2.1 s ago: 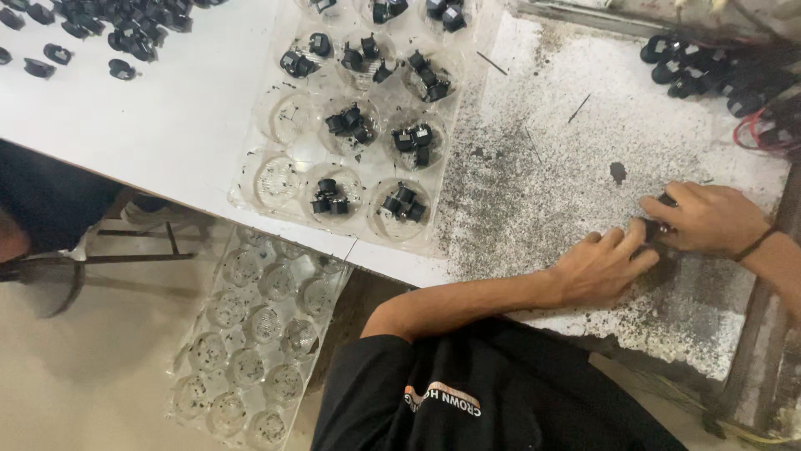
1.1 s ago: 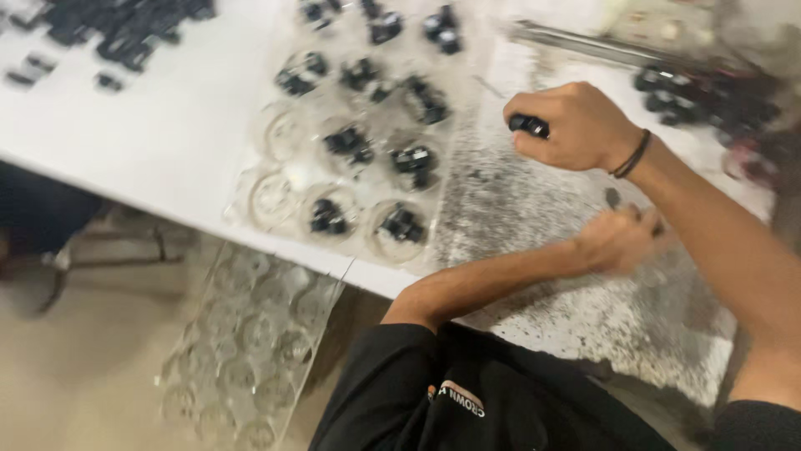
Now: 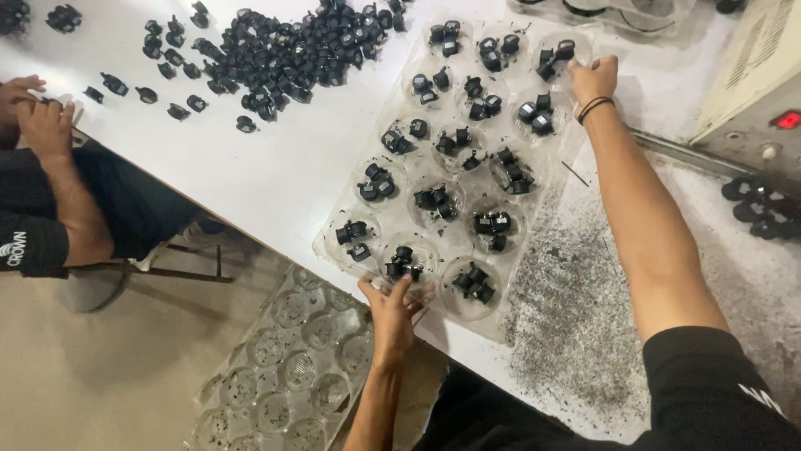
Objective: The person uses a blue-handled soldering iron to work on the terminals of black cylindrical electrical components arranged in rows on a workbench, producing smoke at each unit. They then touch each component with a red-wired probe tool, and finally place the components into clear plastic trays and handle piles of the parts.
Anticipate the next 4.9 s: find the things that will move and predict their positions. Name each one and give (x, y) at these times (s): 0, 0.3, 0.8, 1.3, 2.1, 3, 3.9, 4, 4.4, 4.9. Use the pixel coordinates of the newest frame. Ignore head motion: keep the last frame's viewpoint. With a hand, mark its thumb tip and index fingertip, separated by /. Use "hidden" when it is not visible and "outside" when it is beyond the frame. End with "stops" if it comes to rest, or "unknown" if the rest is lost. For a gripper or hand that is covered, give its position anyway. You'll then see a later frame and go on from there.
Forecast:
clear plastic tray of components: (456, 160) (452, 152) (457, 136) outside outside hidden outside stops
pile of black components: (290, 53) (290, 53) (290, 53) (290, 53) (290, 53) (299, 45) (340, 106) (341, 110) (368, 90) (383, 94)
left hand: (405, 281)/(384, 273) (388, 280)/(372, 247) (358, 254)/(347, 200) outside outside (237, 38)/(203, 19) (242, 55)/(222, 41) (268, 59)/(251, 44) outside (371, 22)/(375, 7)
right hand: (556, 49)/(596, 44) (579, 18)/(595, 16) outside unknown

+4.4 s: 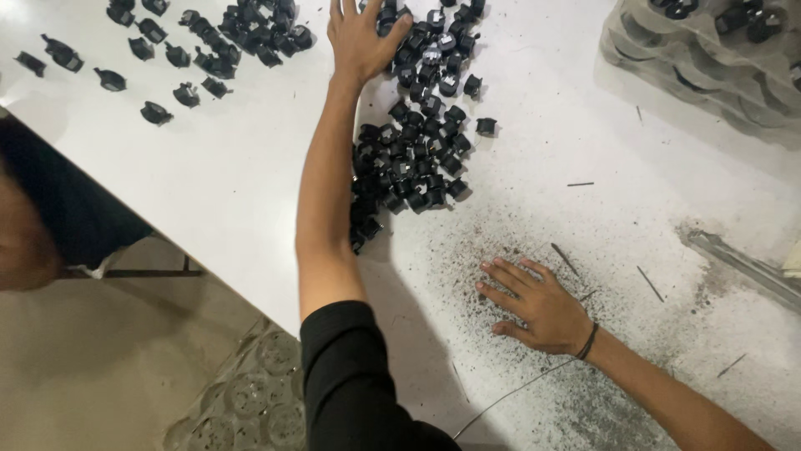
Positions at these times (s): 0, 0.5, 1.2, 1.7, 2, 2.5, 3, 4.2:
pile of black components: (416, 138) (432, 143) (459, 204) (582, 309) (687, 384) (784, 429) (784, 429) outside
left hand: (419, 16)/outside (460, 85)/(464, 62) (458, 181)/(434, 140) (636, 302)/(624, 263) outside/(799, 355) outside (618, 401)/(633, 378) outside
right hand: (492, 331)/(478, 286) (513, 311)/(513, 262) (466, 178)/(462, 132) (661, 322)/(668, 274) outside outside outside outside

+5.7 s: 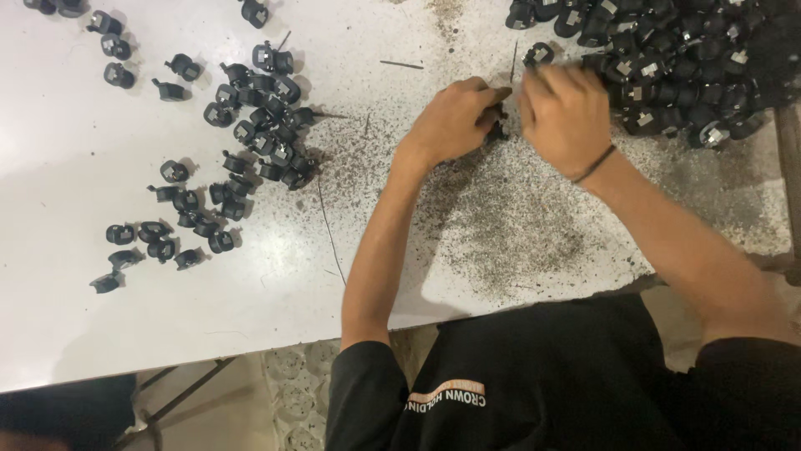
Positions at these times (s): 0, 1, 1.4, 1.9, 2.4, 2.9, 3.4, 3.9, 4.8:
black cylindrical component: (494, 123) (493, 103) (496, 101) (504, 109) (503, 102) (500, 89) stops
black cylindrical component: (539, 55) (510, 133) (530, 135) (533, 143) (530, 132) (512, 114) stops
black cylindrical component: hidden (539, 171) (515, 170) (515, 164) (515, 151) (508, 130) stops
black cylindrical component: hidden hidden hidden (545, 186) (518, 183) (513, 147) stops
black cylindrical component: hidden hidden hidden hidden hidden (538, 194) (536, 177) (534, 173) (518, 172)
black cylindrical component: hidden hidden hidden hidden hidden (618, 105) (612, 106) (602, 158) (535, 203)
left hand: (490, 116)/(511, 90) (514, 161)/(536, 108) (535, 164)/(557, 110) (550, 194)/(567, 113) (551, 186)/(564, 111) (529, 166)/(543, 92) (529, 167)/(546, 90) (549, 158)/(553, 153) (556, 213)/(561, 196)
right hand: (510, 102)/(516, 91) (554, 188)/(562, 161) (555, 171)/(557, 161) (594, 202)/(587, 201) (563, 203)/(573, 211) (553, 203)/(563, 203) (628, 112)/(639, 97) (623, 169)/(609, 163) (602, 132)/(617, 122)

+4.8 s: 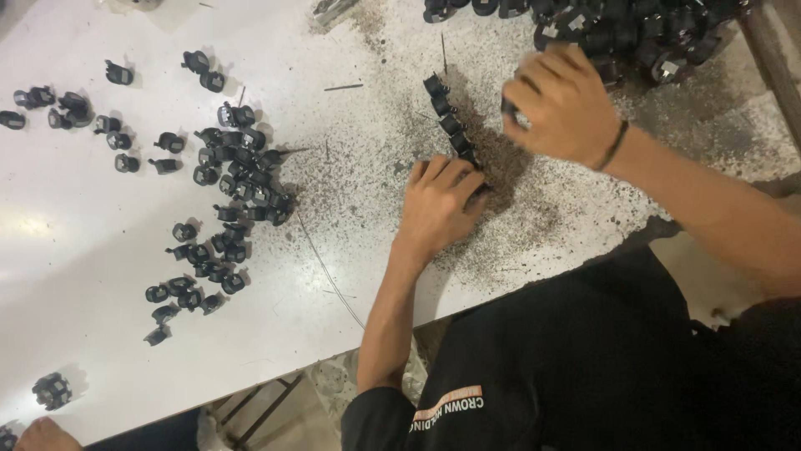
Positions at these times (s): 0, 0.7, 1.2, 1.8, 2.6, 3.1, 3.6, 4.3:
black cylindrical component: (512, 110) (488, 197) stops
black cylindrical component: hidden (579, 76) (501, 216) (499, 216) (493, 219) stops
black cylindrical component: hidden hidden (512, 196) (509, 234) (502, 237) stops
black cylindrical component: hidden hidden hidden hidden (505, 112) (449, 78) stops
black cylindrical component: hidden hidden hidden hidden hidden (434, 26) (462, 101) (459, 97)
left hand: (482, 196)/(480, 179) (487, 188)/(490, 181) (492, 208)/(496, 199) (502, 228)/(503, 217) (434, 123)/(431, 102) (419, 98)/(422, 74) (446, 77)/(457, 55) (459, 93)/(464, 65)
right hand: (509, 106)/(517, 93) (585, 93)/(581, 89) (515, 191)/(525, 186) (525, 252)/(537, 248) (503, 112)/(506, 102) (446, 27)/(437, 20) (466, 104)/(475, 101) (489, 131)/(494, 123)

